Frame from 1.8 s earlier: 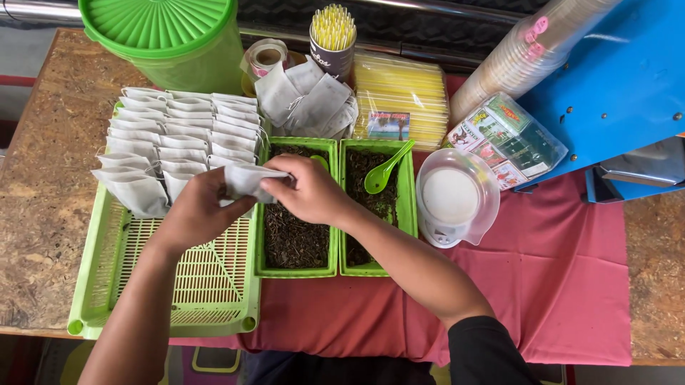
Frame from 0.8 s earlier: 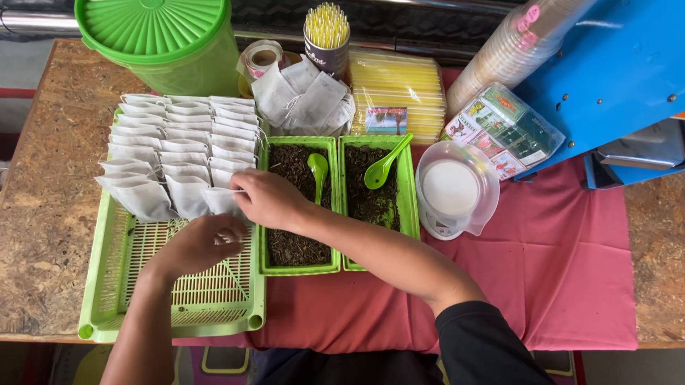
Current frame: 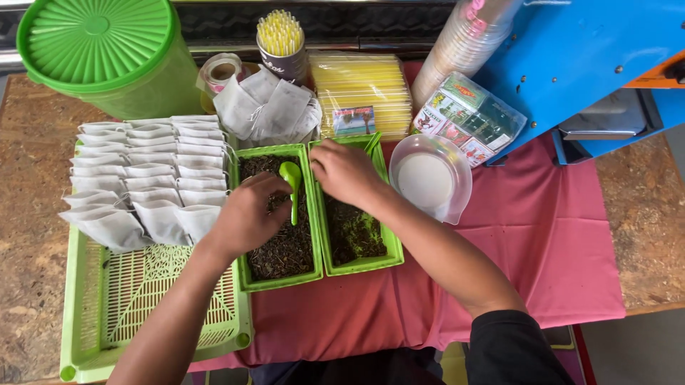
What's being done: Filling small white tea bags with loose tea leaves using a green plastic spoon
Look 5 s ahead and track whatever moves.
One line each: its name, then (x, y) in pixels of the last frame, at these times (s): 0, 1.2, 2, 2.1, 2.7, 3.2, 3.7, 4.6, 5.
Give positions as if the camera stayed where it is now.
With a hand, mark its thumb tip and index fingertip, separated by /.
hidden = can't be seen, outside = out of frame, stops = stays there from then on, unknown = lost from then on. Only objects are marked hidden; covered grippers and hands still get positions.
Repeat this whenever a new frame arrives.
white drawstring tea bag: hidden (284, 108) (281, 115) (280, 114) (308, 167) (336, 174) (333, 175) (326, 168) (325, 167)
left hand: (288, 201)/(295, 191) (306, 165)/(303, 144) (308, 158)/(304, 136) (308, 157)/(305, 135) (315, 174)/(304, 151) (328, 172)/(329, 175) (328, 172)/(326, 177) (321, 173)/(317, 177) (319, 172)/(316, 179)
right hand: (315, 166)/(311, 163) (305, 135)/(301, 130) (299, 109)/(303, 98) (300, 110)/(301, 105) (332, 160)/(330, 152) (342, 178)/(334, 163) (332, 180)/(328, 167) (343, 172)/(333, 165) (336, 175)/(336, 178)

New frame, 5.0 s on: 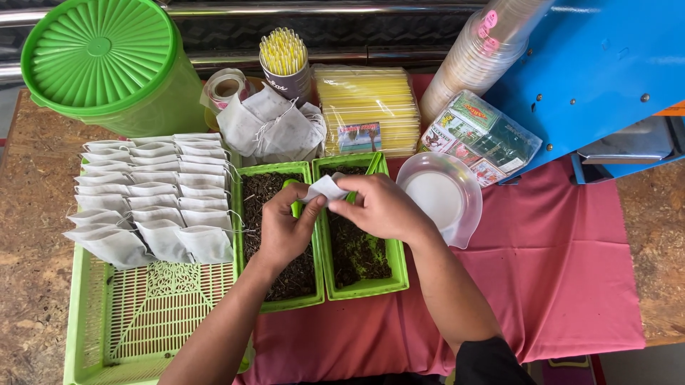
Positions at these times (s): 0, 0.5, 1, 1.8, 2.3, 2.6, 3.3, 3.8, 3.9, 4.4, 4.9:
white drawstring tea bag: (325, 190) (323, 189) (320, 204) (318, 214) (322, 215) (323, 213) (323, 205) stops
green plastic spoon: (370, 171) (370, 171) (370, 171) (370, 171) (370, 171) (370, 171) (360, 195) (353, 207) (350, 204) (347, 200) (361, 176)
left hand: (320, 196)/(316, 203) (333, 214)/(308, 166) (329, 215)/(318, 187) (325, 215)/(322, 207) (333, 224)/(331, 208) (331, 225)/(330, 207) (332, 220)/(323, 203) (329, 216)/(320, 199) (328, 215)/(320, 199) (328, 215)/(319, 199) (323, 219)/(320, 200)
right hand: (337, 200)/(337, 203) (346, 191)/(337, 188) (339, 233)/(320, 214) (334, 244)/(315, 225) (337, 230)/(320, 222) (337, 236)/(320, 221) (371, 188)/(362, 179) (365, 184)/(364, 184) (371, 184)/(365, 182) (361, 195)/(355, 187) (369, 181)/(366, 176)

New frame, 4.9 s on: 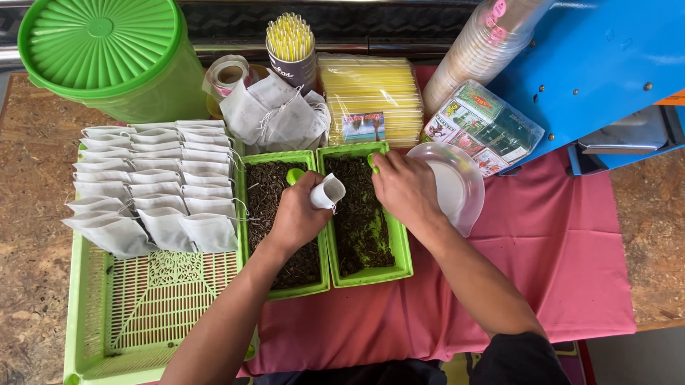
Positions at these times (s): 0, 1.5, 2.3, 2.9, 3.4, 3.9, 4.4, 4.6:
green plastic spoon: (374, 161) (373, 162) (354, 178) (362, 175) (369, 179) (354, 182) (370, 205) (374, 204)
right hand: (375, 170)/(372, 165) (371, 174)/(371, 166) (359, 180)/(351, 171) (368, 183)/(361, 173) (369, 186)/(370, 179) (358, 185)/(351, 185) (370, 207)/(368, 208) (374, 208)/(373, 207)

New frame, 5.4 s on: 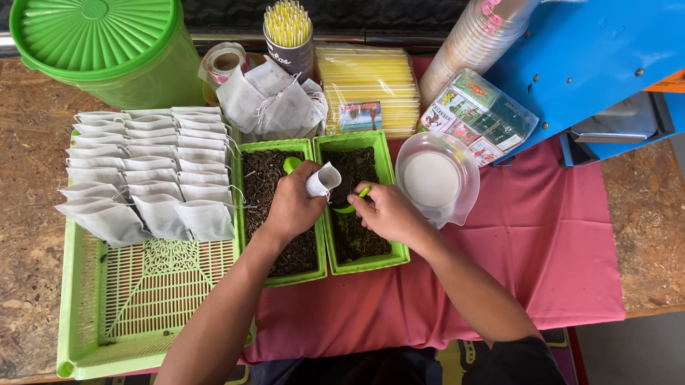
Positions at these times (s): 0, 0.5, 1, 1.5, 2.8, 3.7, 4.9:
white drawstring tea bag: (322, 181) (322, 182) (322, 182) (323, 182) (320, 179) (318, 178) (311, 172)
green plastic spoon: (354, 201) (352, 187) (355, 179) (353, 174) (375, 168) (386, 158) (386, 148)
left hand: (321, 197)/(324, 178) (323, 196)/(323, 179) (319, 198)/(323, 179) (318, 199)/(323, 181) (322, 193)/(321, 180) (331, 188)/(318, 172) (336, 175)/(314, 171)
right hand: (354, 200)/(354, 208) (346, 187)/(346, 182) (354, 173)/(349, 174) (355, 173)/(348, 170) (389, 174)/(382, 168) (397, 154)/(396, 153) (402, 127)/(395, 141)

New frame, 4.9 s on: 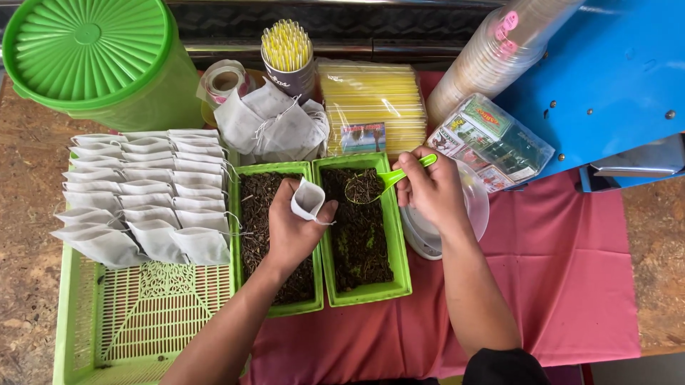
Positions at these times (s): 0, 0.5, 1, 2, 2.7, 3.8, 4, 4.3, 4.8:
white drawstring tea bag: (307, 201) (305, 202) (318, 212) (320, 211) (329, 215) (335, 212) stops
green plastic spoon: (386, 179) (384, 180) (388, 181) (366, 196) (353, 204) (356, 198) (357, 197) (351, 203) (352, 205)
left hand: (333, 205)/(311, 200) (338, 209)/(304, 185) (339, 212)/(317, 204) (332, 221)/(315, 199) (341, 228)/(326, 197) (341, 230)/(329, 197) (337, 226)/(328, 195) stops
right hand: (404, 158)/(397, 171) (392, 168)/(392, 171) (398, 171)/(393, 172) (373, 188)/(369, 188) (355, 200)/(350, 196) (356, 189)/(350, 195) (354, 189)/(348, 196) (349, 196)/(343, 201) (352, 195)/(346, 201)

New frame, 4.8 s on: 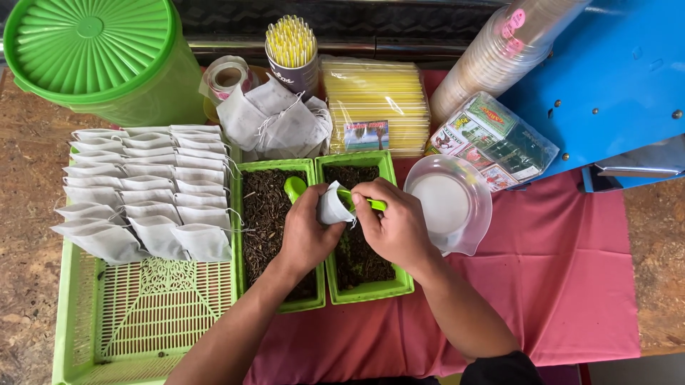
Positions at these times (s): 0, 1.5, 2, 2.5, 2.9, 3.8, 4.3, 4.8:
white drawstring tea bag: (334, 205) (326, 211) (319, 204) (321, 203) stops
green plastic spoon: (358, 200) (346, 214) (384, 190) (378, 197) (375, 176) (375, 192) (356, 184) (355, 190)
left hand: (341, 220)/(330, 189) (340, 215)/(327, 189) (326, 215)/(318, 189) stops
right hand: (357, 190)/(351, 195) (349, 205)/(339, 204) (390, 185)/(389, 183) (384, 188)/(387, 193) (378, 176)/(381, 176) (383, 182)/(384, 187) (361, 179)/(356, 180) (362, 191)/(360, 189)

